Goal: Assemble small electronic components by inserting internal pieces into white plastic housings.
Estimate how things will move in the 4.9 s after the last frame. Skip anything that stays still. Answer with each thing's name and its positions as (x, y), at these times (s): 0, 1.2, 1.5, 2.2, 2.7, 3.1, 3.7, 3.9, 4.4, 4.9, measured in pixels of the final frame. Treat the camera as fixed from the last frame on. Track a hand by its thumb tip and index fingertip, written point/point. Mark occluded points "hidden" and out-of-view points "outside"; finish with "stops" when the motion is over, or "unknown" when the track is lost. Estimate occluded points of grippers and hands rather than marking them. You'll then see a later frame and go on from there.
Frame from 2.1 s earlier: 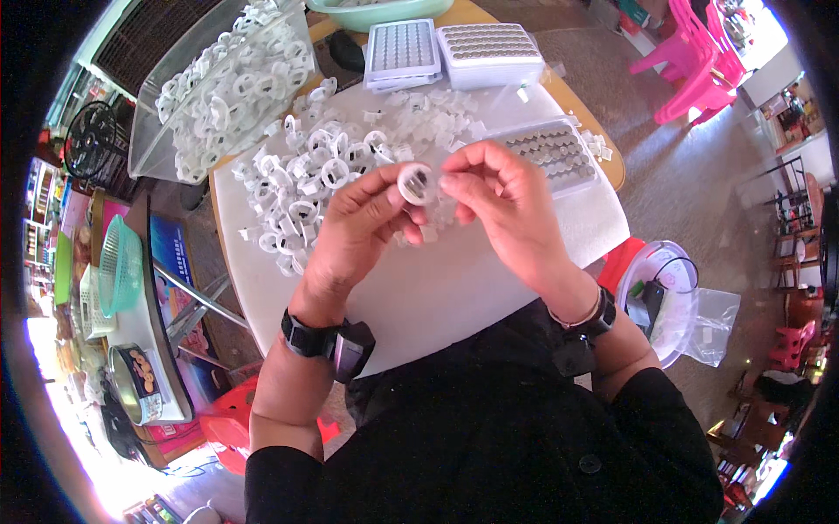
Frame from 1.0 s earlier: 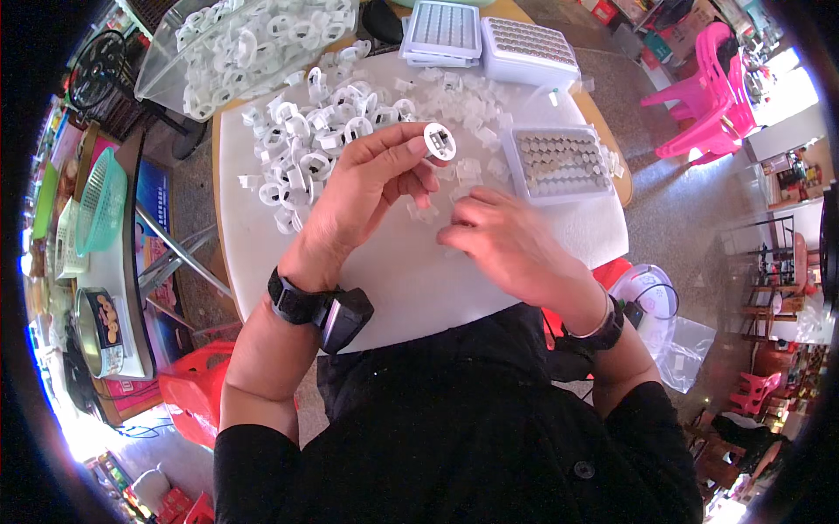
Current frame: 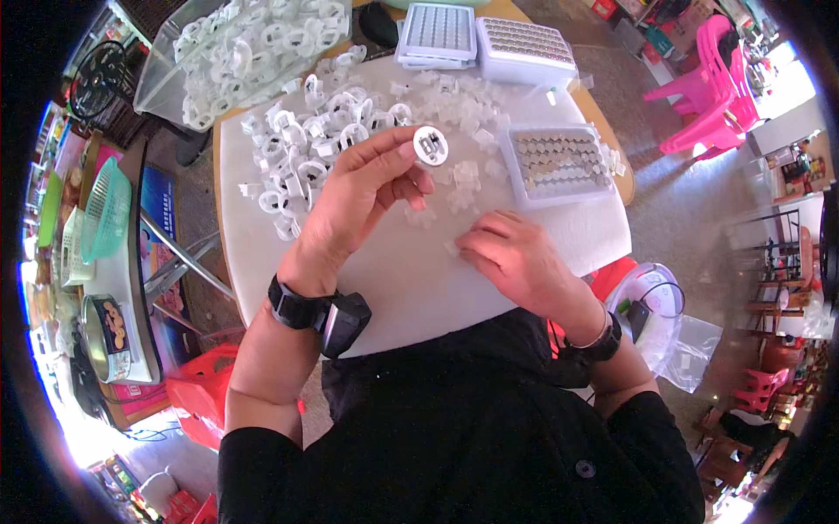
white round plastic housing: (430, 145) (441, 165) (438, 165) (417, 158) outside hidden hidden hidden hidden hidden
small translucent plastic cover: (452, 248) (448, 167) (444, 166) hidden hidden hidden hidden hidden hidden hidden
white round plastic housing: hidden hidden hidden hidden hidden hidden hidden hidden (368, 161) (458, 198)
left hand: (407, 143)/(430, 137) (426, 164)/(444, 153) (429, 172)/(434, 153) (407, 162)/(409, 146) outside (374, 154)/(376, 155) (406, 221)/(403, 188) (355, 204)/(354, 181) (360, 161)/(351, 155) (436, 198)/(449, 185)
right hand: (475, 257)/(468, 246) (456, 177)/(456, 152) (464, 168)/(461, 146) (439, 178)/(436, 157) (440, 223)/(432, 217) (452, 216)/(444, 209) (456, 207)/(447, 204) (458, 205)/(448, 202) (453, 208)/(443, 203) (480, 207)/(476, 185)

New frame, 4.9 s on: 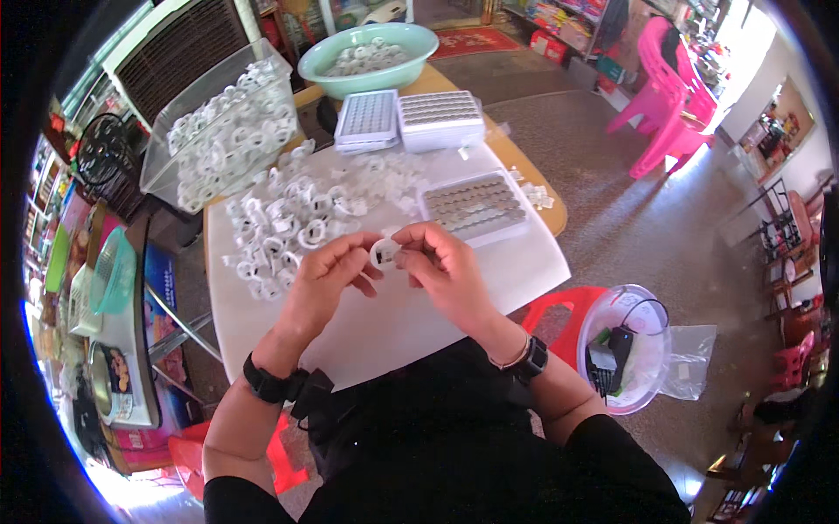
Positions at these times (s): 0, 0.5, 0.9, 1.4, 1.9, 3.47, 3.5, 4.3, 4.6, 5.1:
white round plastic housing: (384, 253) (382, 243) (390, 241) (401, 250) (401, 254) (414, 270) (414, 272) (402, 252) stops
silver button cell battery: hidden hidden hidden (405, 248) (403, 251) (416, 270) (416, 271) (402, 253) (404, 256) hidden
left hand: (365, 254)/(378, 244) (374, 241)/(388, 228) (372, 238)/(394, 226) (385, 246)/(406, 231) (381, 248)/(412, 236) (398, 265)/(423, 253) (398, 267)/(424, 254) (384, 249)/(409, 239) (385, 252)/(409, 240) (390, 256)/(419, 240)
right hand: (403, 258)/(398, 240) (489, 212)/(486, 206) (480, 216)/(476, 208) (421, 248)/(411, 237) (417, 251)/(405, 241) (423, 268)/(423, 253) (422, 268)/(422, 252) (479, 212)/(477, 208) (470, 216)/(468, 210) (419, 257)/(417, 246)

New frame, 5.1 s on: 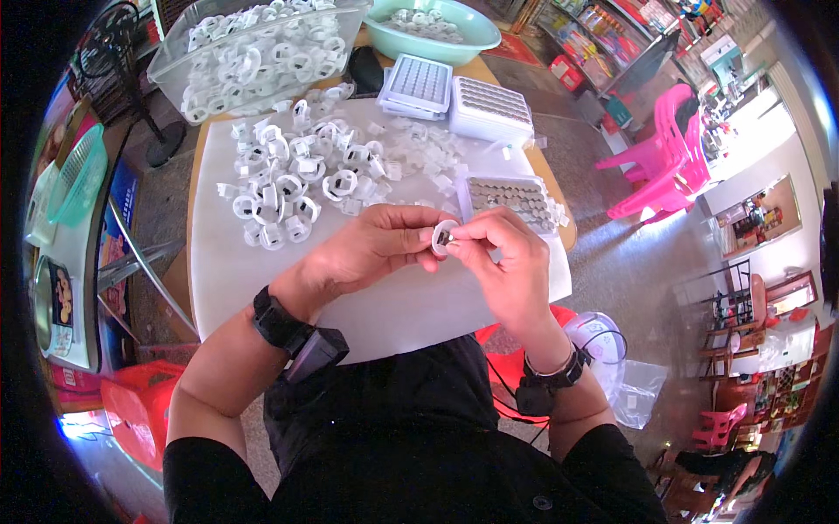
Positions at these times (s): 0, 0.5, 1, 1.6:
white round plastic housing: (444, 237) (445, 246) (442, 265) (444, 235)
left hand: (430, 233)/(455, 224) (437, 244)/(455, 214) (439, 262)/(457, 223) (430, 231)/(449, 224)
right hand: (458, 242)/(460, 231) (455, 248)/(467, 248) (453, 267)/(452, 247) (457, 242)/(458, 232)

